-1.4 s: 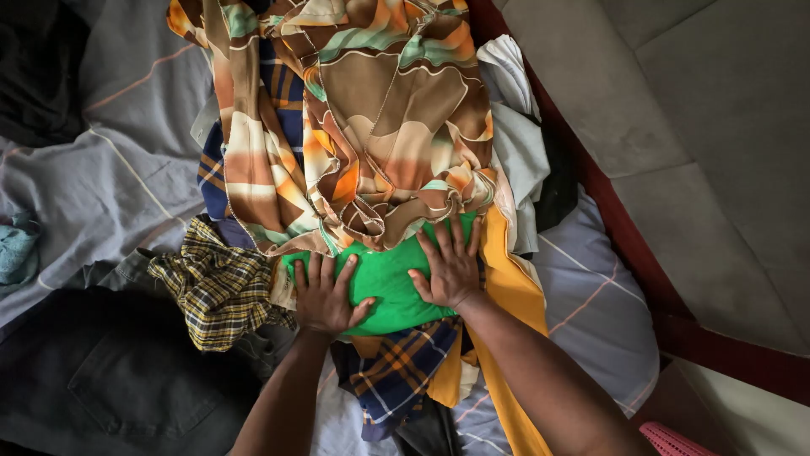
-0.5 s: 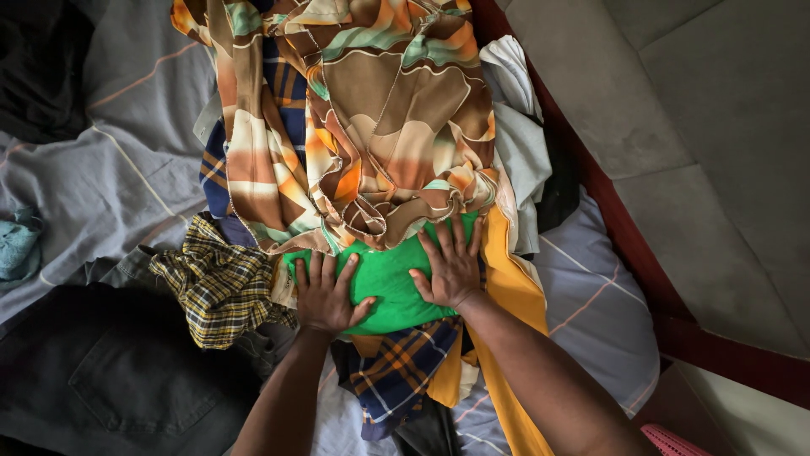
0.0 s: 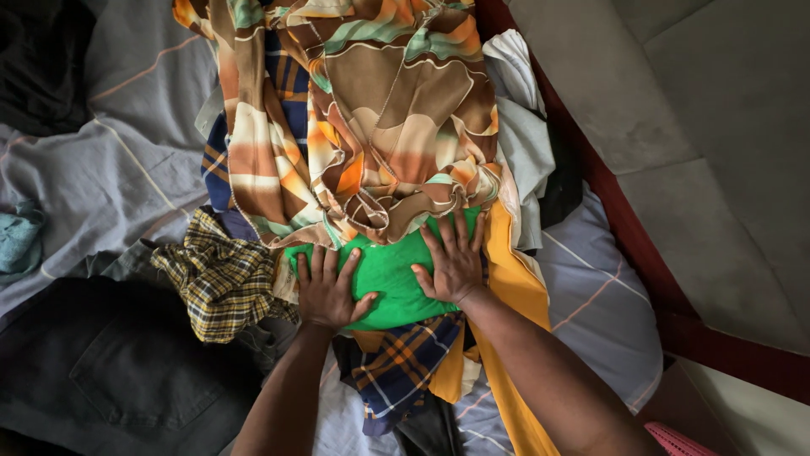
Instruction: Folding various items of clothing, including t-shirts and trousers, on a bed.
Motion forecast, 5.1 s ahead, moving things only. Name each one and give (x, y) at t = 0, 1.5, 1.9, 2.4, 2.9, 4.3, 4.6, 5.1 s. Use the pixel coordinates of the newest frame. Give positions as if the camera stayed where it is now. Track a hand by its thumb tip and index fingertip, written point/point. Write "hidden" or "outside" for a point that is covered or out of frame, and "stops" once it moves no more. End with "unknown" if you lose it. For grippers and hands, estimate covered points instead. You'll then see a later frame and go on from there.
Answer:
green t-shirt: (387, 279) (387, 279) (387, 279) (422, 298) (435, 387) (419, 276) (419, 274) (417, 286)
left hand: (376, 293)/(355, 251) (388, 301)/(387, 244) (399, 333)/(392, 291) (379, 348)/(386, 314) (372, 413)/(383, 393) (423, 311)/(402, 265) (420, 307)/(402, 264) (401, 278)/(381, 250)
right hand: (413, 264)/(423, 225) (437, 270)/(430, 231) (442, 294)/(435, 259) (466, 335)/(449, 308) (518, 350)/(510, 325) (445, 282)/(447, 243) stops

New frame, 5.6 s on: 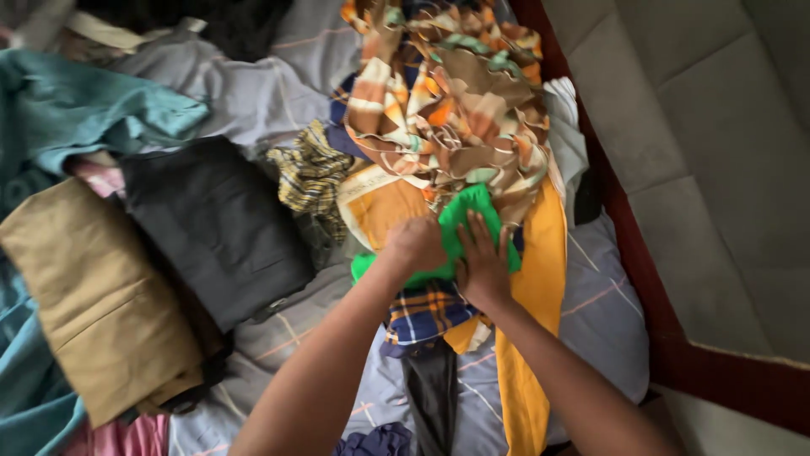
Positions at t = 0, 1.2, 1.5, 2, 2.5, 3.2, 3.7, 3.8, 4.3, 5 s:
green t-shirt: (449, 241) (229, 239) (208, 224) (242, 224) stops
left hand: (437, 250)/(430, 238) (140, 289)/(138, 257) (167, 266)/(98, 228) (201, 171)/(158, 134) (199, 162)/(160, 125) (207, 166)/(172, 130) (208, 171)/(174, 135) stops
right hand: (457, 260)/(462, 224) (230, 196)/(241, 175) (193, 271)/(189, 221) (201, 253)/(210, 205) (208, 241)/(214, 194) (217, 241)/(222, 197) (218, 246)/(223, 201) stops

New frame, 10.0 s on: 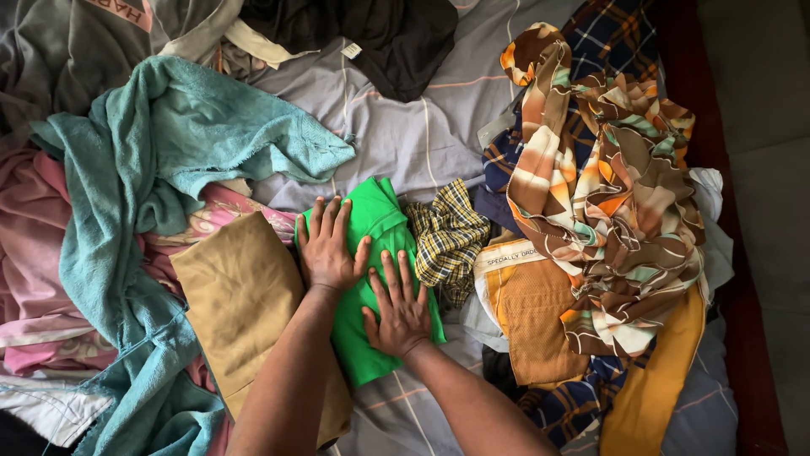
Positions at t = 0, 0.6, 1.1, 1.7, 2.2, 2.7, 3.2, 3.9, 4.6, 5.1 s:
mustard yellow trousers: (563, 348) (563, 348) (563, 348) (563, 348) (608, 365) (606, 361) (636, 384) outside outside hidden
left hand: (368, 239)/(345, 200) (368, 239)/(345, 200) (372, 233)/(346, 199) (424, 280)/(381, 247) (432, 272)/(380, 240) (424, 273)/(379, 244) (538, 303)/(540, 261) outside/(620, 433) unknown
right hand: (365, 309)/(374, 269) (364, 309)/(373, 270) (370, 311)/(379, 272) (537, 365)/(539, 351) (516, 340)/(529, 358) (512, 337)/(530, 355) (518, 340)/(537, 359) (626, 437)/(623, 419) outside unknown

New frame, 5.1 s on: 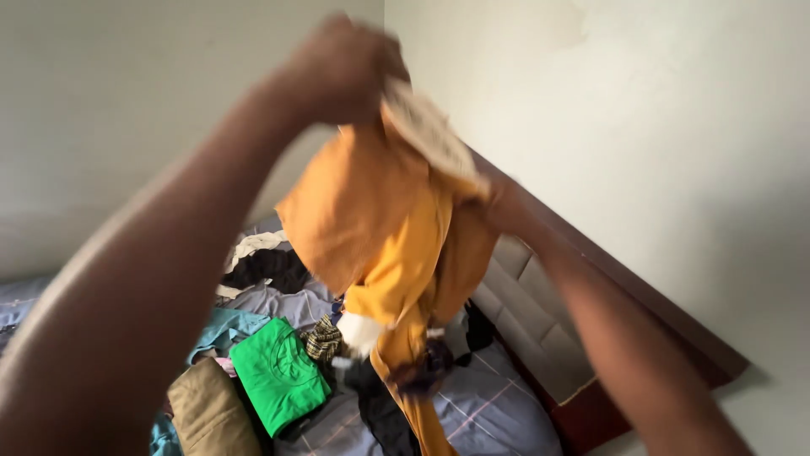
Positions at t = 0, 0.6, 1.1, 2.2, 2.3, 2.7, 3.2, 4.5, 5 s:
mustard yellow trousers: (399, 247) (396, 230) (382, 214) (395, 297) (390, 315) (391, 354) (422, 365) (410, 375) (401, 333)
left hand: (375, 112)/(398, 86) (255, 16)/outside (240, 16)/outside (326, 186)/(342, 177) (353, 206)/(367, 196) (411, 274)/(426, 259) (484, 339)/(504, 308) (447, 351)/(432, 342) (399, 281)/(390, 282)
right hand: (456, 206)/(452, 184) (515, 114)/(533, 97) (560, 102)/(558, 94) (511, 259)/(501, 255) (485, 295)/(470, 282) (392, 315)/(387, 312) (361, 300)/(356, 282) (394, 293)/(392, 286) (395, 296)/(398, 275)

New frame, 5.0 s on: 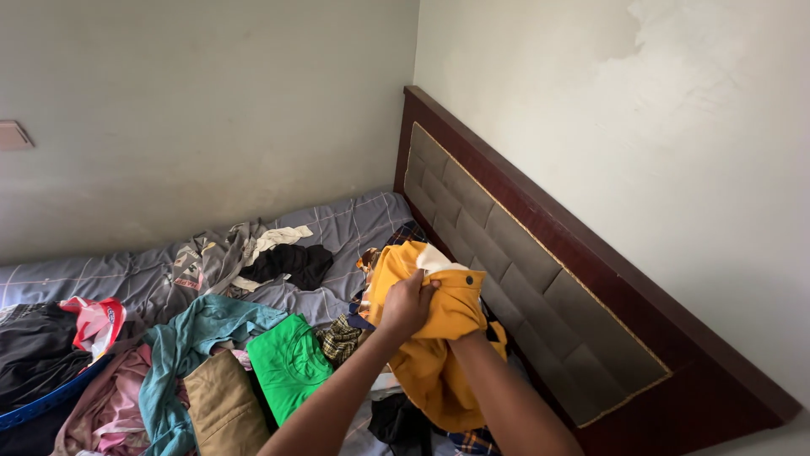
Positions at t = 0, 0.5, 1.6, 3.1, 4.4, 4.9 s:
mustard yellow trousers: (433, 336) (457, 363) (449, 355) (407, 349) (434, 328) (437, 351)
left hand: (435, 283)/(425, 284) (500, 360)/(499, 361) (489, 344)/(484, 340) (354, 260)/(349, 259) (395, 251)/(411, 255) (482, 283)/(463, 288)
right hand: (424, 296)/(428, 275) (422, 313)/(433, 300) (486, 300)/(489, 290) (510, 281)/(521, 257) (473, 257)/(472, 258) (429, 286)/(412, 278)

